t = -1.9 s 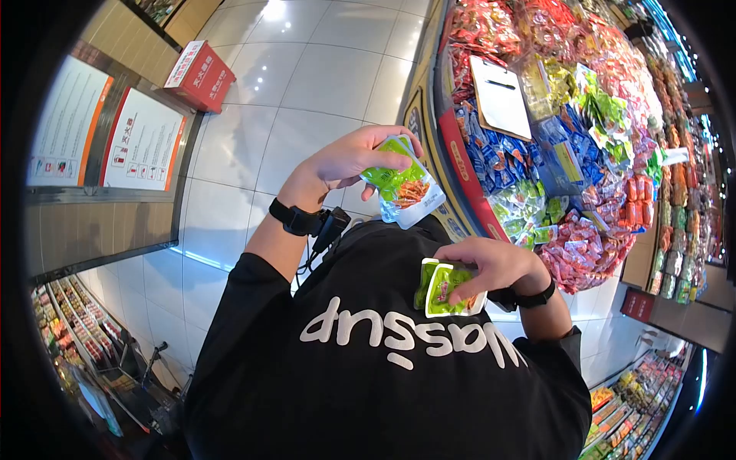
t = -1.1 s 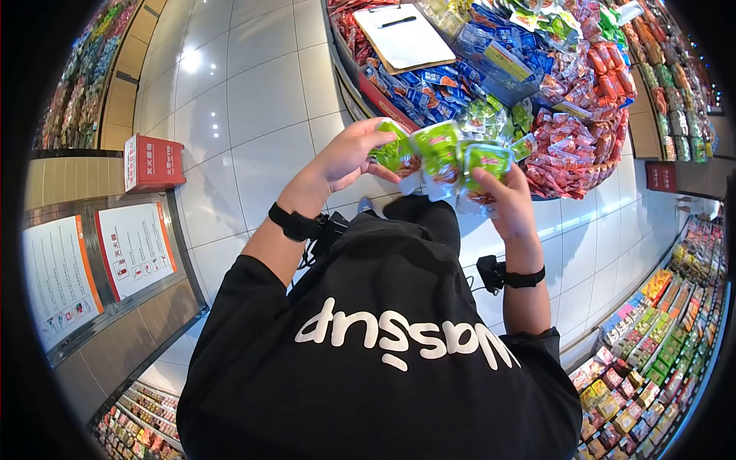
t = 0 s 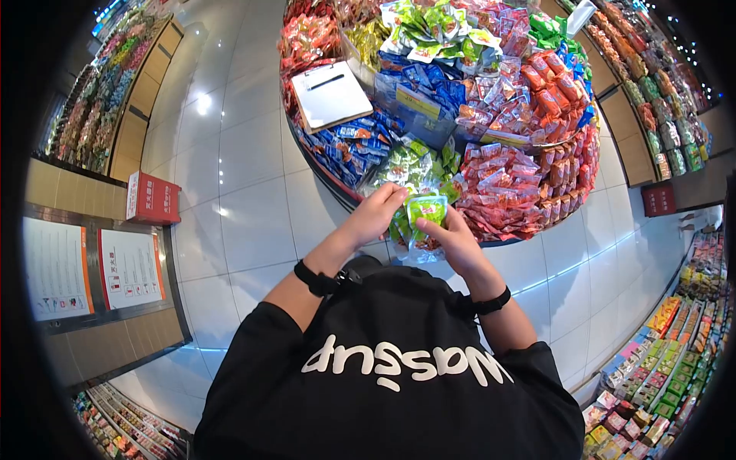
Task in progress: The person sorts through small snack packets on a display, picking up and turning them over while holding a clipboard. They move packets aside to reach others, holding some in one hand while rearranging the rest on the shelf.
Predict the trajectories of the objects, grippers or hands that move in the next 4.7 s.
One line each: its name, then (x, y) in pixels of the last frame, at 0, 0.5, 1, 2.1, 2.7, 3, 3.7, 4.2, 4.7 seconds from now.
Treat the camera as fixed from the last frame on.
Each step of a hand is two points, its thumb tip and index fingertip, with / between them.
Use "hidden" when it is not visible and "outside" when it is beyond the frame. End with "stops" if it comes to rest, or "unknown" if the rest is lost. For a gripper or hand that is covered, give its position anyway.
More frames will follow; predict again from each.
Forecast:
bunch of green snack packets: (421, 219) (395, 147) (385, 53) outside hidden hidden hidden hidden hidden
bunch of green snack packets: (427, 220) (398, 149) (385, 53) outside hidden hidden hidden hidden hidden
stack of green snack packets: hidden hidden hidden hidden hidden (453, 186) (446, 177) (446, 170) (443, 149)
left hand: (404, 190)/(407, 202) (378, 130)/(390, 136) (340, 75)/(349, 79) (303, 73)/(313, 76) (317, 86)/(325, 92) (311, 90)/(318, 97) (312, 92)/(318, 100) (317, 91)/(323, 100) (321, 87)/(328, 95)
right hand: (420, 220)/(417, 205) (386, 153)/(409, 133) (380, 54)/(396, 47) (399, 2)/outside (428, 151)/(432, 163) (431, 183)/(449, 197) (434, 176)/(449, 184) (436, 173)/(443, 178) (431, 155)/(440, 156)

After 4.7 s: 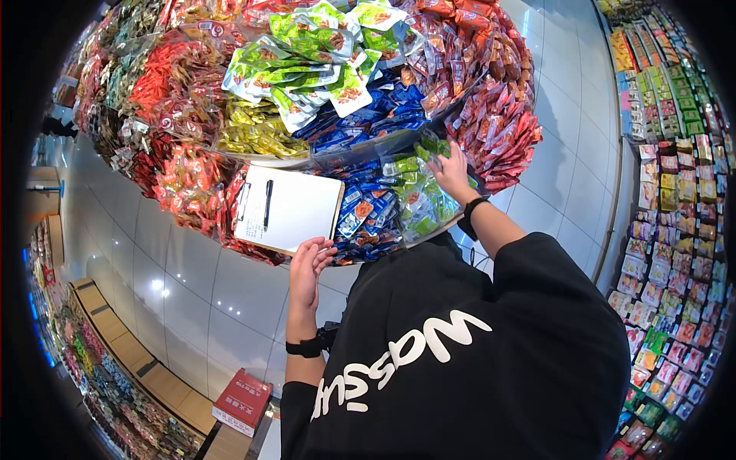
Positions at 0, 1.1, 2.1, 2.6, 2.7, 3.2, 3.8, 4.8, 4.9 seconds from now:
stack of green snack packets: (435, 149) (418, 199) (549, 165) (557, 180) (558, 172) (545, 180) (549, 189) stops
left hand: (314, 244)/(323, 239) (388, 208)/(399, 199) (547, 189)/(534, 172) (545, 188)/(540, 170) (549, 188)/(540, 165) (545, 180)/(530, 161) (552, 182)/(537, 162) (544, 191)/(535, 170) (540, 192)/(532, 171)
right hand: (432, 165)/(437, 157) (453, 193)/(438, 185) (565, 156)/(552, 150) (590, 168)/(588, 156) (585, 178)/(586, 170) (576, 198)/(574, 193) (590, 173)/(590, 158) (583, 176)/(572, 160) (591, 165)/(574, 157)

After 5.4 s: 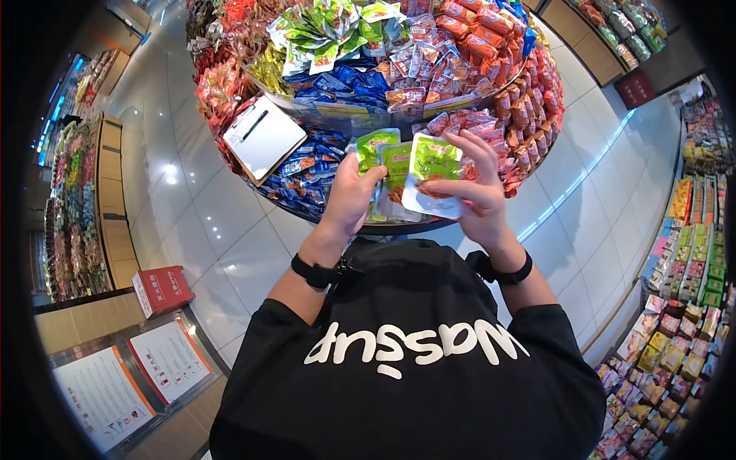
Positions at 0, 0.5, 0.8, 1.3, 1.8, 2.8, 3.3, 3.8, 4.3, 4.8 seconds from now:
stack of green snack packets: (397, 175) (401, 174) (402, 172) (403, 171) (392, 169) (267, 143) (253, 145) (252, 153) (280, 173) (300, 224)
green snack packet: hidden hidden hidden hidden hidden hidden hidden (368, 141) (351, 149) (429, 203)
left hand: (384, 168)/(385, 146) (386, 159)/(392, 145) (388, 157)/(394, 144) (406, 169)/(399, 142) (384, 168)/(370, 148) (259, 152)/(272, 146) (249, 151)/(263, 143) (249, 159)/(261, 150) (275, 183)/(288, 170) (301, 234)/(309, 220)
right hand: (451, 190)/(429, 186) (450, 194)/(422, 189) (450, 193)/(423, 186) (445, 187)/(424, 164) (390, 161)/(388, 149) (259, 140)/(271, 130) (360, 151)/(363, 143) (373, 147)/(379, 141) (372, 154)/(370, 147) (443, 201)/(446, 196)

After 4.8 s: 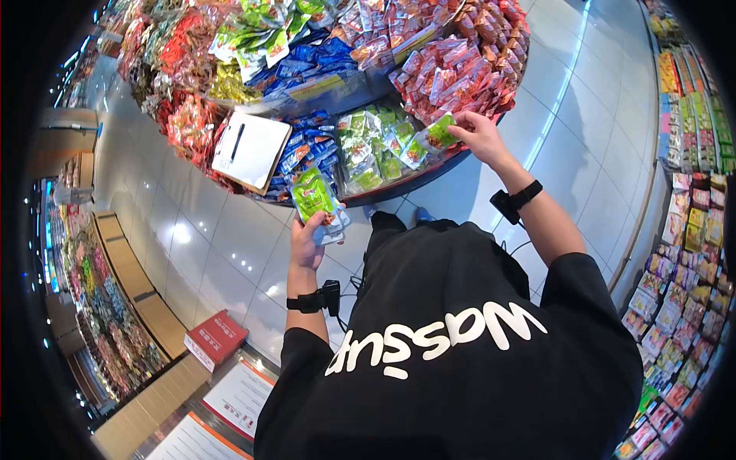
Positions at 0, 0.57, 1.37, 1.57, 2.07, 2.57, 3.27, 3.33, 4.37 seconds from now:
stack of green snack packets: (317, 204) (302, 232) (289, 201) (295, 201) (301, 203) (302, 206) (310, 181) (311, 181) (299, 185)
green snack packet: (436, 135) (347, 167) stops
green snack packet: hidden (409, 144) (405, 143) (396, 152) (376, 157) (368, 165) hidden hidden (353, 160)
green snack packet: hidden hidden hidden hidden (306, 205) (308, 209) (318, 178) (320, 178) (399, 162)
left hand: (322, 212)/(325, 197) (305, 238)/(307, 225) (290, 205)/(296, 197) (296, 205)/(302, 197) (305, 209)/(306, 198) (305, 211)/(307, 202) (306, 179)/(314, 174) (307, 178)/(314, 173) (304, 188)/(307, 182)
right hand: (449, 128)/(450, 124) (349, 164)/(349, 159) (402, 159)/(418, 137) (398, 165)/(407, 142) (382, 167)/(378, 148) (374, 161)/(373, 152) (321, 168)/(321, 160) (323, 164)/(322, 157) (405, 151)/(407, 148)

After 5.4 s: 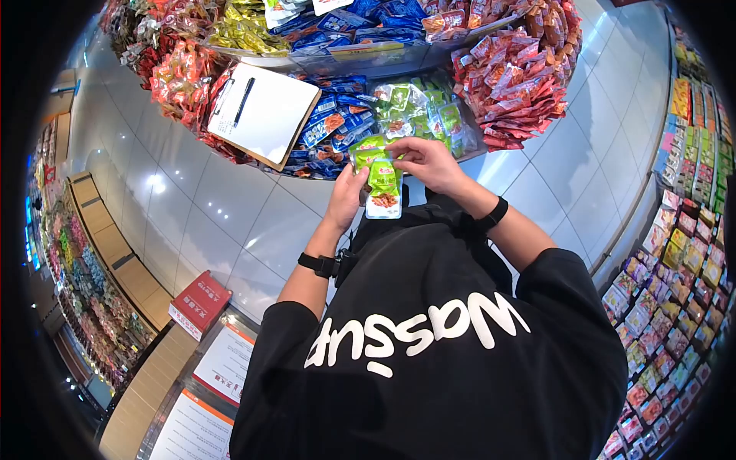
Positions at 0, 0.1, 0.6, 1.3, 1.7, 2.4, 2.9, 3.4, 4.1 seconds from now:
stack of green snack packets: (369, 161) (365, 161) (361, 169) (384, 167) (371, 166) (362, 172) (377, 174) (384, 104) (389, 104)
green snack packet: (383, 187) (391, 187) (464, 136) (460, 141) (460, 141) (460, 141) hidden hidden hidden
green snack packet: hidden hidden (363, 174) (389, 180) (451, 120) (452, 118) hidden hidden hidden
left hand: (364, 167)/(374, 158) (365, 166)/(369, 153) (354, 169)/(359, 160) (388, 173)/(388, 159) (368, 171)/(374, 162) (358, 177)/(365, 168) (371, 175)/(378, 166) (352, 204)/(353, 194) (355, 214)/(354, 204)
right hand: (396, 163)/(388, 149) (405, 161)/(396, 147) (476, 127)/(471, 124) (404, 168)/(403, 158) (469, 116)/(469, 111) (466, 122)/(470, 121) (384, 158)/(383, 153) (397, 106)/(396, 104) (399, 110)/(399, 102)

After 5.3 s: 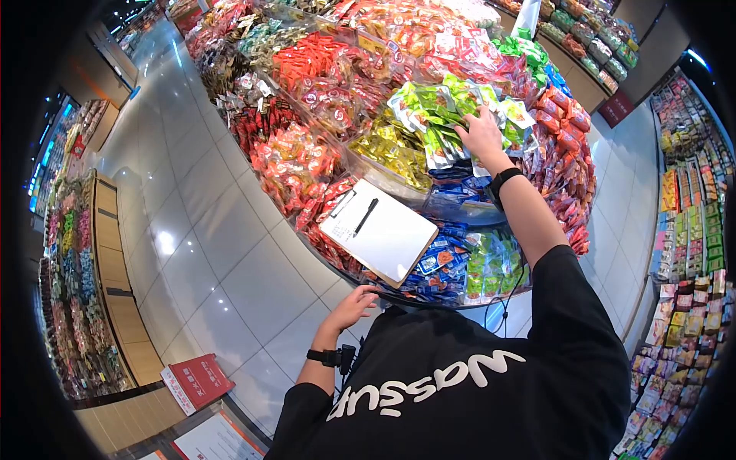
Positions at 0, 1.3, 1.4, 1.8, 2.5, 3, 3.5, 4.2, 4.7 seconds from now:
bunch of green snack packets: (469, 112) (502, 121) (501, 145) (493, 234) (504, 257) (448, 272) (440, 275) (444, 277) (457, 280)
green snack packet: hidden (506, 123) (507, 146) (521, 235) (550, 241) (485, 243) (482, 240) (490, 239) (490, 239)
green snack packet: hidden hidden hidden hidden (506, 243) (451, 260) (443, 264) (446, 266) (470, 259)
left hand: (373, 295)/(374, 289) (386, 276)/(390, 268) (399, 265)/(406, 255) (481, 244)/(489, 235) (503, 264)/(498, 253) (447, 280)/(444, 270) (439, 282)/(435, 274) (443, 285)/(439, 275) (462, 279)/(458, 268)
right hand: (458, 129)/(466, 120) (510, 132)/(503, 129) (510, 157)/(502, 155) (507, 241)/(498, 237) (543, 242)/(537, 240) (486, 243)/(486, 242) (485, 237)/(486, 236) (459, 243)/(455, 239) (480, 257)/(479, 264)

